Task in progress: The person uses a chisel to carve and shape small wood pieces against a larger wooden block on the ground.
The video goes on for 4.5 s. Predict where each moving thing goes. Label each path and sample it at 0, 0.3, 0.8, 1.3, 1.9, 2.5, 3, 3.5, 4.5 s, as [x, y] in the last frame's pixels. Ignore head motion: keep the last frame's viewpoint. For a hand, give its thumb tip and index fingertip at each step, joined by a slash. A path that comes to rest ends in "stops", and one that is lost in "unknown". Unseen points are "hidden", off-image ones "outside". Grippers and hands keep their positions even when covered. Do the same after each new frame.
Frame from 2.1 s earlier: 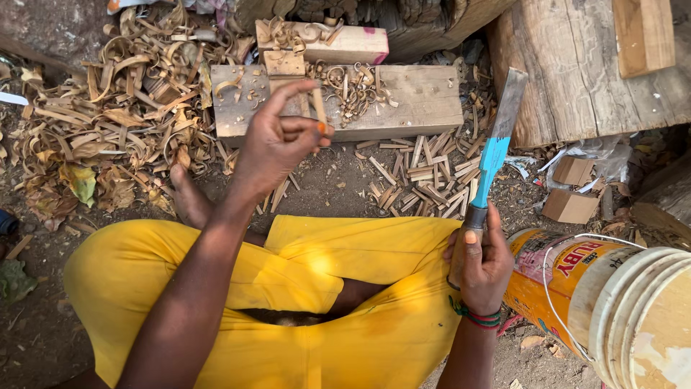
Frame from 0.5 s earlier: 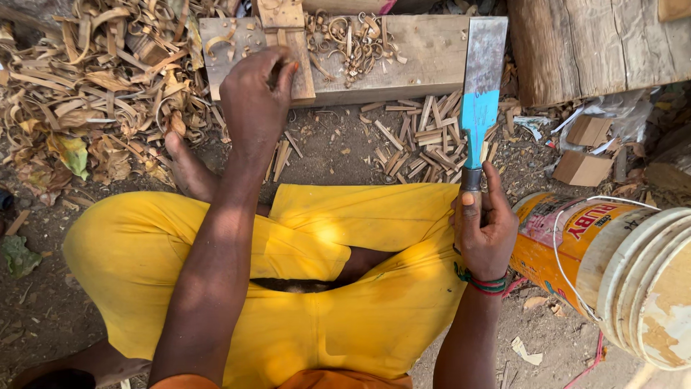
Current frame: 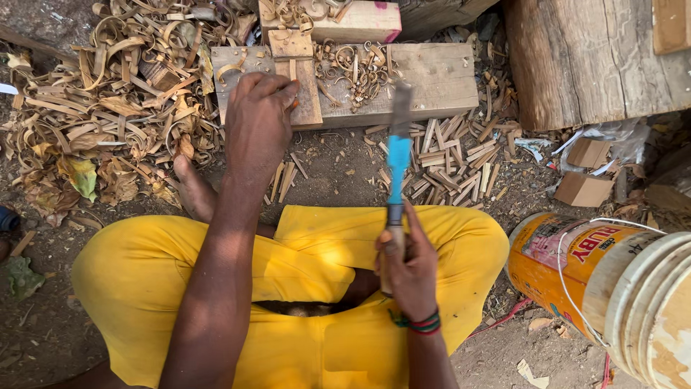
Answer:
wide chisel with blue-painted blade: [398, 162] [348, 168] [336, 175] [334, 174] [324, 171] stops
right hand: [383, 236]/[405, 200] [347, 246]/[364, 210] [340, 253]/[358, 212] [341, 251]/[353, 212] [331, 250]/[339, 209] [324, 248]/[335, 210] stops

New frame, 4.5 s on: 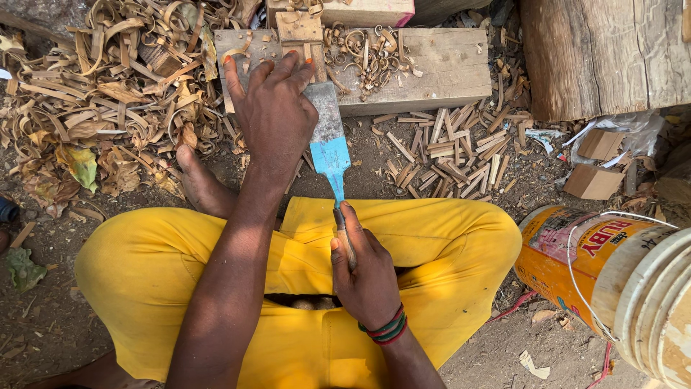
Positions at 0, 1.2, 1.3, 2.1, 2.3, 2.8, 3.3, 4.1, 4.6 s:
wide chisel with blue-painted blade: [330, 158] [339, 153] [341, 154] [335, 122] [379, 136] [333, 158] [329, 155] [351, 146] [327, 159]
left hand: [294, 98]/[308, 68] [298, 96]/[310, 67] [317, 117]/[328, 99] [312, 113]/[337, 89] [261, 92]/[281, 63] [287, 95]/[304, 67] [289, 96]/[301, 64] [269, 91]/[285, 59] [287, 99]/[307, 73]
right hand: [335, 242]/[345, 204] [346, 234]/[355, 194] [343, 232]/[353, 193] [329, 199]/[339, 161] [367, 216]/[380, 180] [342, 238]/[350, 204] [337, 233]/[343, 195] [352, 226]/[362, 190] [338, 239]/[346, 203]

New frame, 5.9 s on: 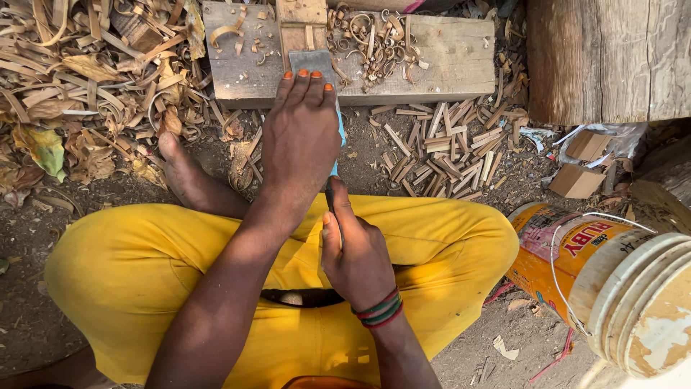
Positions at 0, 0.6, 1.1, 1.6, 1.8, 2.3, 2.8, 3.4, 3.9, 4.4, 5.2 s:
wide chisel with blue-painted blade: [338, 130] [364, 119] [371, 134] [371, 150] [356, 160] [349, 163] [344, 157] [338, 153] [343, 151] [342, 152] [328, 109]
left hand: [324, 109]/[325, 87] [301, 81]/[312, 52] [308, 87]/[327, 61] [298, 79]/[320, 56] [293, 81]/[317, 52] [297, 79]/[321, 54] [298, 99]/[317, 56] [301, 90]/[319, 51] [300, 89]/[314, 51] [297, 85]/[312, 51] [332, 113]/[338, 93]
right hand: [327, 221]/[335, 177] [358, 210]/[370, 169] [364, 212]/[377, 179] [363, 233]/[378, 195] [355, 243]/[369, 206] [353, 244]/[366, 206] [349, 241]/[362, 203] [345, 241]/[357, 201] [353, 227]/[361, 199] [354, 227]/[357, 204] [326, 212]/[338, 176]

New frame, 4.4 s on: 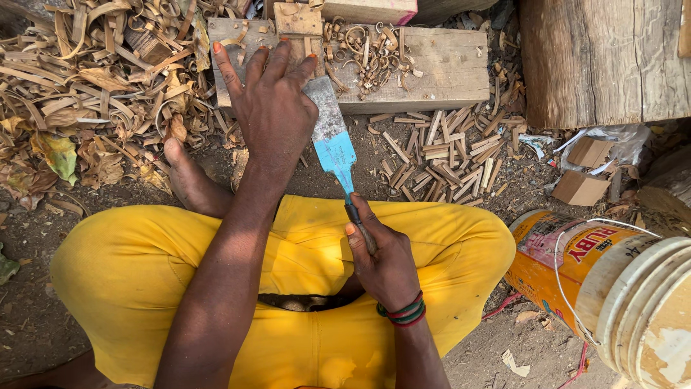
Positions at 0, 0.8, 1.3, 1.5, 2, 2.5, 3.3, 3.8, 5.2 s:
wide chisel with blue-painted blade: [336, 155] [321, 114] [328, 119] [365, 135] [331, 152] [334, 136] [346, 152] [335, 135] [383, 136]
left hand: [293, 93]/[307, 61] [326, 118]/[332, 99] [304, 109]/[326, 88] [263, 79]/[289, 53] [291, 92]/[305, 66] [318, 108]/[316, 87] [275, 86]/[292, 52] [317, 118]/[324, 105] [316, 95]/[326, 70]
right hand: [348, 227]/[352, 205] [320, 212]/[332, 178] [318, 201]/[328, 163] [363, 215]/[375, 178] [337, 228]/[345, 193] [324, 212]/[329, 174] [349, 231]/[355, 195] [329, 214]/[334, 180] [379, 208]/[388, 179]

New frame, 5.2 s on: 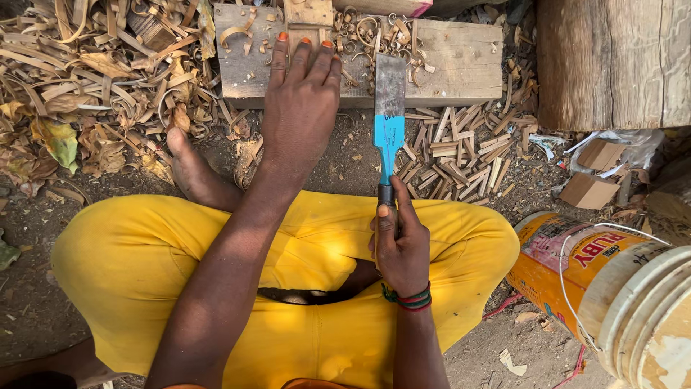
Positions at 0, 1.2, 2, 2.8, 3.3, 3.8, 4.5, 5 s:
wide chisel with blue-painted blade: [389, 134] [344, 153] [334, 152] [324, 117] [363, 124] [370, 149] [358, 152] [347, 154]
small thin wood stick: [323, 38] [311, 37] [311, 40] [314, 51] [314, 51] [319, 44] [319, 42] [318, 38]
left hand: [321, 89]/[332, 63] [300, 90]/[312, 32] [299, 88]/[313, 32] [336, 112]/[333, 84] [292, 84]/[307, 56] [315, 91]/[328, 72] [308, 77]/[328, 58] [297, 85]/[321, 34]
right hand: [382, 208]/[392, 178] [346, 238]/[359, 201] [340, 237]/[351, 199] [327, 216]/[340, 178] [355, 216]/[368, 175] [366, 229]/[378, 197] [361, 231]/[370, 201] [352, 235]/[362, 203]

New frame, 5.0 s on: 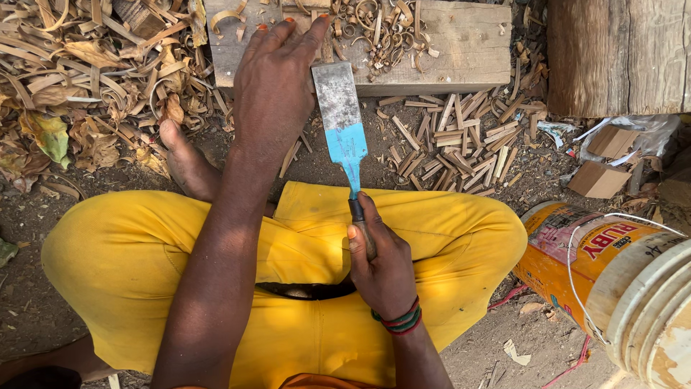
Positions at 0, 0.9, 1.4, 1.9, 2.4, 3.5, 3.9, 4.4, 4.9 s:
wide chisel with blue-painted blade: [347, 146] [335, 142] [342, 136] [323, 98] [380, 124] [347, 125] [339, 104] [369, 129] [377, 136]
small thin wood stick: [315, 22] [314, 22] [316, 33] [316, 33] [316, 33] [316, 33] [317, 35] [318, 38] [321, 27]
left hand: [294, 72]/[319, 18] [299, 76]/[316, 25] [338, 120]/[342, 99] [328, 86]/[338, 51] [286, 58]/[301, 21] [326, 98]/[324, 71] [324, 69]/[324, 43] [314, 79]/[320, 50] [320, 81]/[329, 53]
right hand: [351, 229]/[362, 197] [341, 232]/[351, 191] [334, 233]/[345, 193] [320, 195]/[331, 155] [377, 213]/[390, 175] [340, 218]/[349, 179] [324, 190]/[333, 146] [365, 218]/[374, 182] [374, 216]/[386, 182]

